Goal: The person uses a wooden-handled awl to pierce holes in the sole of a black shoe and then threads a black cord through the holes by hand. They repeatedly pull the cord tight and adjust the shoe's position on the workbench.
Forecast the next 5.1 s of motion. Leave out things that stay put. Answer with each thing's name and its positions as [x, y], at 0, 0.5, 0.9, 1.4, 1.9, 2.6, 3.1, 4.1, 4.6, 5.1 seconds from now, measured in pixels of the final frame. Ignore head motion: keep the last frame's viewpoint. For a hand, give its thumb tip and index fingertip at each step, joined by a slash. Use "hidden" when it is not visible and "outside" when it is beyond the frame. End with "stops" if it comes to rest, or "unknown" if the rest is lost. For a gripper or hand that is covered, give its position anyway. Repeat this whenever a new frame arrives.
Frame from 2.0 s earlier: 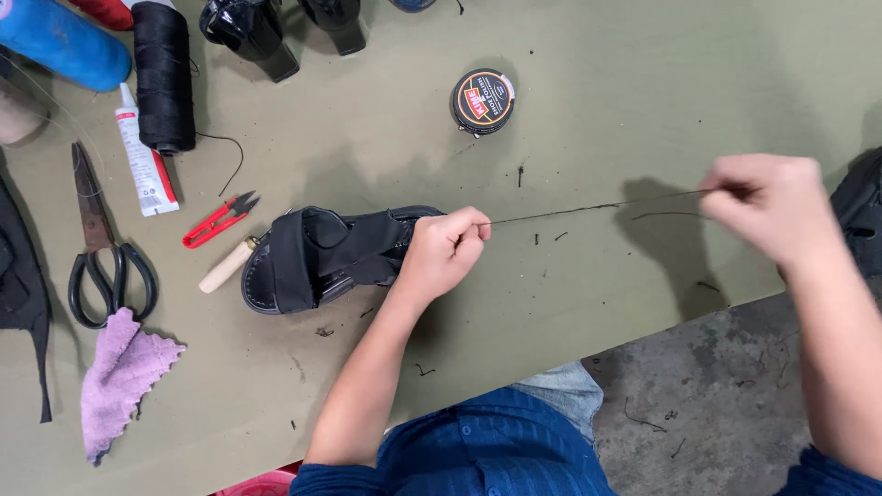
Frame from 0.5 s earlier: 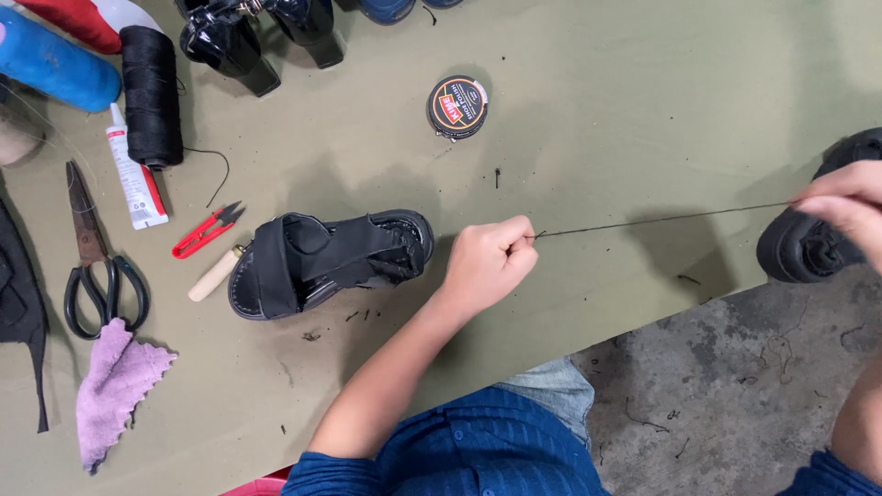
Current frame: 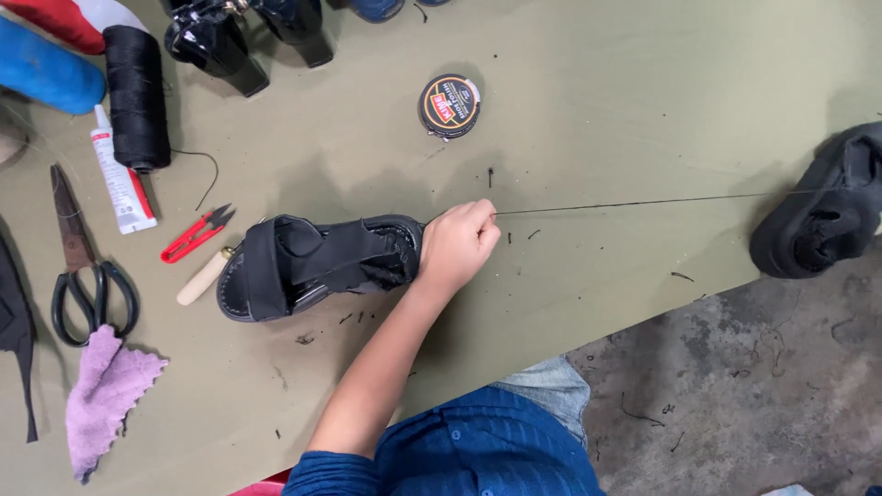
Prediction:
black strap sandal: [321, 266] [270, 268] stops
black cord: [661, 201] [529, 166] [533, 168] [548, 193] [623, 188] [505, 191] [513, 201] [611, 189] [528, 206] [529, 224]
left hand: [485, 220]/[483, 230] [427, 210]/[431, 218] [424, 214]/[429, 219] [416, 224]/[427, 223] [423, 220]/[428, 226] [428, 219]/[435, 219] [425, 210]/[434, 214] [419, 215]/[432, 217] [429, 214]/[437, 216] [422, 208]/[434, 211]

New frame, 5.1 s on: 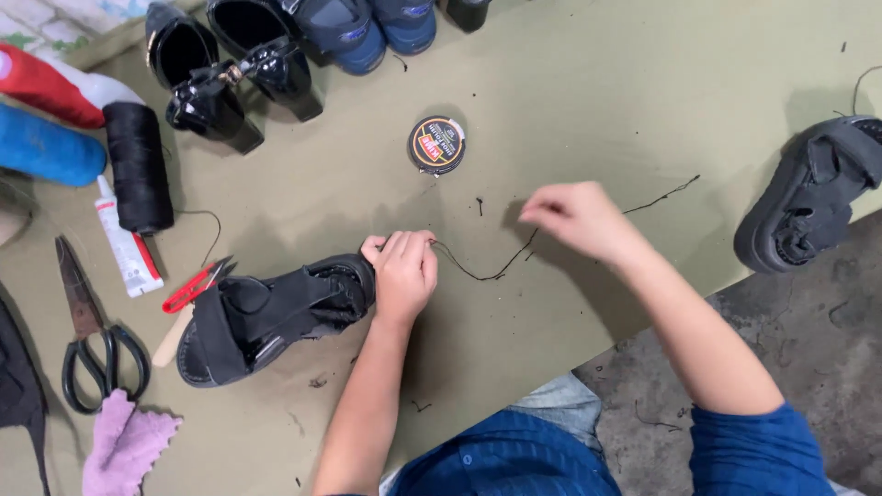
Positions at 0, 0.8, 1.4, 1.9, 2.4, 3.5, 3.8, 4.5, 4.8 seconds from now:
black strap sandal: [276, 316] [246, 322] [255, 317] [262, 313] [273, 315] stops
black cord: [524, 249] [531, 284] [542, 262] [508, 274] [516, 231] [572, 217] [566, 207] [552, 209] [511, 269]
left hand: [420, 244]/[432, 245] [335, 289]/[330, 273] [291, 279]/[281, 261] [290, 277]/[282, 263] [289, 276]/[285, 266] [292, 279]/[289, 269] [297, 276]/[292, 266] [293, 276]/[283, 264] [476, 303]/[468, 261]
right hand: [519, 217]/[515, 218] [371, 241]/[365, 240] [368, 256]/[368, 258] [435, 237]/[439, 243] [548, 225]/[550, 236] [814, 169]/[798, 179] [775, 156]/[767, 140] [558, 207]/[565, 209] [534, 267]/[532, 271]

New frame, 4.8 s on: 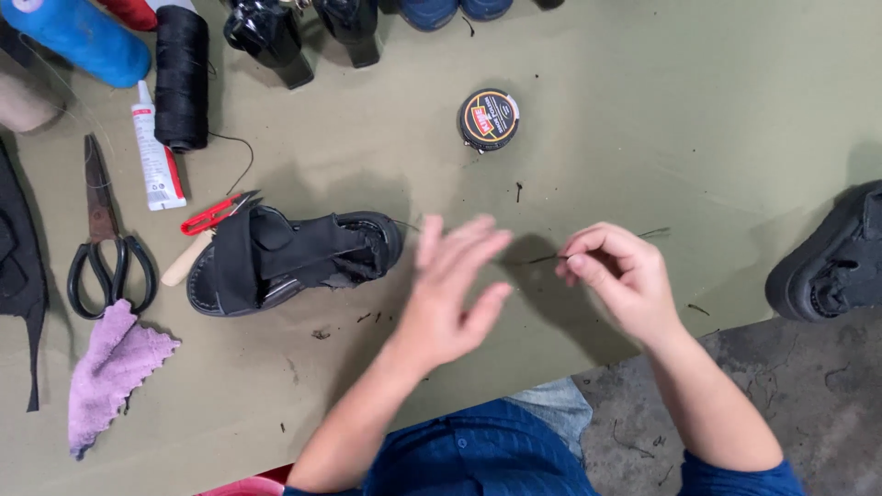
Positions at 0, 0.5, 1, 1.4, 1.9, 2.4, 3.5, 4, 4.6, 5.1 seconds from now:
black cord: [544, 259] [508, 280] [485, 285] [463, 286] [465, 286] [452, 289] [439, 296] [429, 295] [440, 303] [447, 303]
left hand: [505, 284]/[508, 239] [491, 280]/[501, 280] [469, 288]/[474, 278] [447, 286]/[450, 289] [440, 282]/[443, 288] [432, 286]/[436, 291] [422, 299]/[431, 301] [420, 306]/[417, 310] [432, 315]/[431, 313] [434, 314]/[434, 311]
right hand: [569, 261]/[566, 265] [522, 282]/[522, 286] [503, 279]/[497, 281] [476, 293]/[474, 295] [482, 287]/[479, 288] [471, 293]/[466, 298] [449, 305]/[452, 311] [446, 310]/[446, 309] [448, 312]/[456, 312] [459, 306]/[460, 306]

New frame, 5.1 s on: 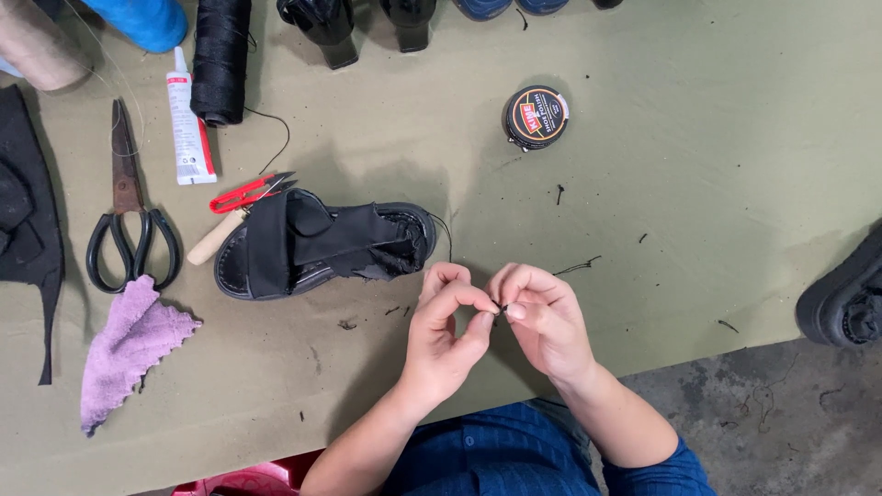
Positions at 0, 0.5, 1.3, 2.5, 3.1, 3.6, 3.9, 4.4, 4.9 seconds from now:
black cord: [500, 306] [494, 304] [513, 308] [532, 307] [520, 296] [519, 286] [548, 287] [567, 262] [556, 305]
left hand: [488, 316]/[489, 313] [486, 306]/[489, 304] [472, 310]/[478, 311] [450, 298]/[474, 305] [429, 288]/[446, 291] [399, 283]/[430, 283] [408, 287]/[445, 281] [452, 288]/[481, 235] [542, 309]/[559, 309]
right hand: [511, 309]/[510, 309] [490, 325]/[502, 319] [521, 321]/[519, 326] [588, 314]/[604, 331] [599, 314]/[600, 326] [628, 289]/[616, 303] [676, 291]/[682, 313] [689, 303]/[686, 311] [607, 308]/[569, 301]

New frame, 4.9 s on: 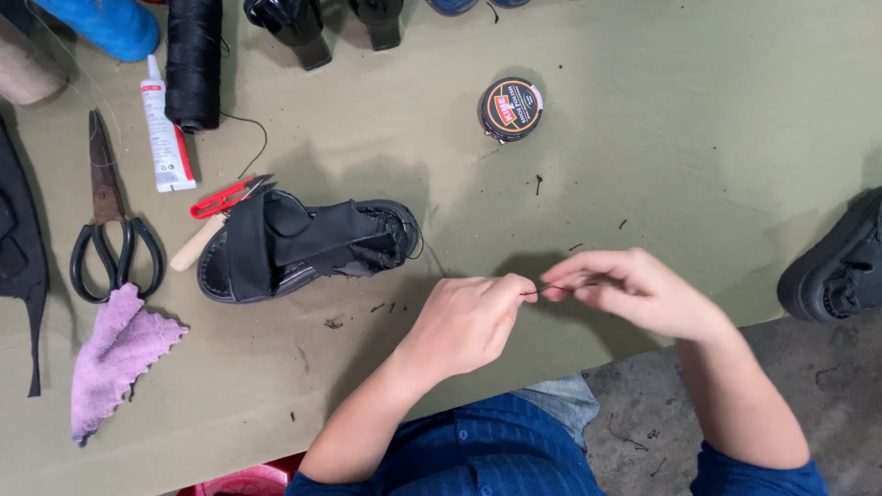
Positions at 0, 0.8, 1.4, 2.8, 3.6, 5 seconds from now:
black cord: [531, 292] [524, 305] [415, 282] [443, 263] [432, 268] [571, 287]
left hand: [516, 296]/[533, 295] [494, 314]/[513, 316] [385, 291]/[407, 290] [366, 243]/[391, 257] [383, 270]/[405, 278] [433, 281]/[435, 285]
right hand: [581, 292]/[544, 287] [558, 306]/[553, 313] [662, 241]/[659, 255] [493, 287]/[484, 259] [537, 283]/[534, 295] [868, 377]/[853, 391]

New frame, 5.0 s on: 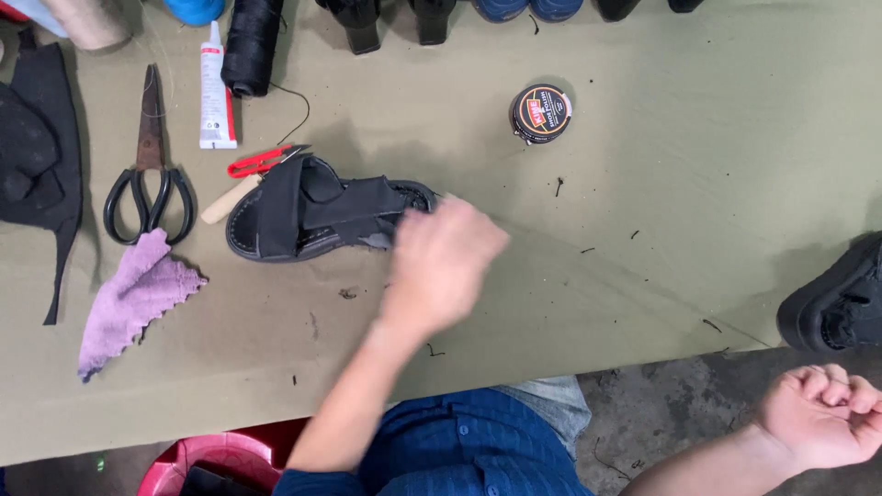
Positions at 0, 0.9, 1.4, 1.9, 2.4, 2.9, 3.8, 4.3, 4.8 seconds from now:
black strap sandal: [331, 211] [333, 218] [344, 211] [357, 216] [359, 212] [362, 198] [359, 200] [355, 213] [361, 244]
black cord: [606, 269] [609, 287] [614, 271] [614, 271] [620, 259] [604, 242] [605, 246] [607, 261] [616, 279]
left hand: [475, 250]/[475, 256] [356, 187]/[352, 185] [415, 243]/[413, 213] [427, 237]/[425, 210] [434, 209]/[435, 215] [435, 188]/[435, 208] [422, 191]/[420, 213] [379, 197]/[388, 204] [415, 254]/[382, 221]
right hand: [876, 401]/[861, 414] [842, 384]/[844, 397] [806, 366]/[822, 356] [472, 231]/[493, 185] [464, 221]/[458, 211] [467, 218]/[458, 208] [467, 217]/[457, 209] [465, 226]/[458, 216] [491, 227]/[486, 207]

